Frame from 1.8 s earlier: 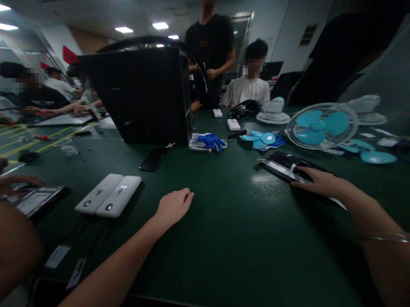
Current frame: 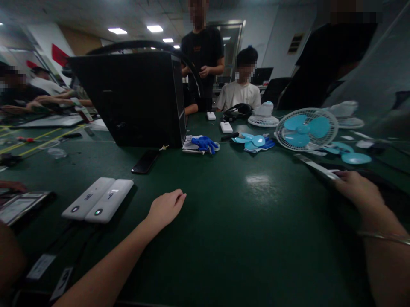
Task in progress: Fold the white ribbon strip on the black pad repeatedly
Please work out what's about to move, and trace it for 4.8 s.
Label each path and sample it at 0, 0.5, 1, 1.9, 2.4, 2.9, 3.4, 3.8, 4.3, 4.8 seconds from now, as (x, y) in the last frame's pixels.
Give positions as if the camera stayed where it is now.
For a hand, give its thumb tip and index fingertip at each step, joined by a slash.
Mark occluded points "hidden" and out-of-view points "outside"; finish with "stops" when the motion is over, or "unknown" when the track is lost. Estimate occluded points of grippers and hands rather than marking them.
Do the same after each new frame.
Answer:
white ribbon strip: (286, 196) (236, 205) (247, 219) (247, 230) (250, 243) (234, 206) (237, 208) stops
glossy black pad: (372, 185) (372, 185) (375, 192) (258, 178) (215, 199) stops
left hand: (185, 195)/(182, 203) (194, 197)/(200, 201) (200, 217)/(201, 215) (199, 228)/(195, 228) (199, 229)/(195, 228) (199, 209)/(197, 210) (197, 208)/(197, 205) (197, 210)/(195, 208) (196, 208)/(195, 207) (186, 189)/(182, 196)

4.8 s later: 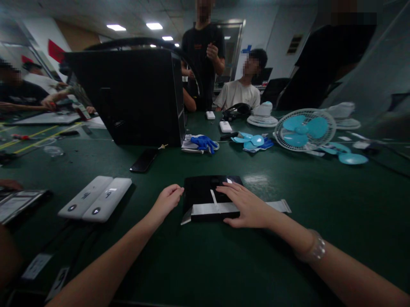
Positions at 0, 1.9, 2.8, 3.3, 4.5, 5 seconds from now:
white ribbon strip: (235, 208) hidden (346, 183) hidden (239, 206) (239, 209)
glossy black pad: (215, 197) hidden (366, 187) stops
left hand: (185, 188)/(181, 195) (185, 188)/(179, 196) (184, 188)/(179, 196) (185, 188)/(179, 196) (196, 210)/(192, 212) (199, 214)/(196, 218)

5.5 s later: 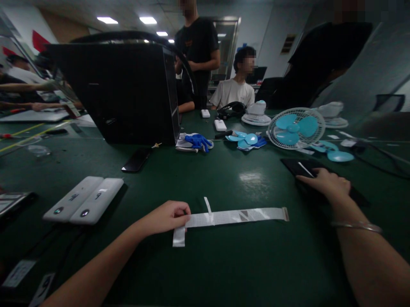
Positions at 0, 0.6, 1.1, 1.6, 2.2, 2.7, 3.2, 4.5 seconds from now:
white ribbon strip: (233, 217) (238, 257) (231, 222) (222, 205) (223, 203) (225, 205) stops
glossy black pad: (319, 179) (210, 192) (206, 195) stops
left hand: (191, 219)/(191, 222) (190, 233)/(192, 233) (189, 215)/(189, 217) (188, 203)/(188, 203) (189, 204)/(184, 203) (183, 194)/(179, 199) (180, 188)/(177, 196) (180, 189)/(177, 197)
right hand: (296, 173)/(315, 171) (217, 214)/(207, 192) (231, 207)/(217, 195) (223, 210)/(205, 204) (218, 213)/(208, 206) (220, 213)/(204, 207) (217, 215)/(208, 184) (215, 221)/(208, 203)

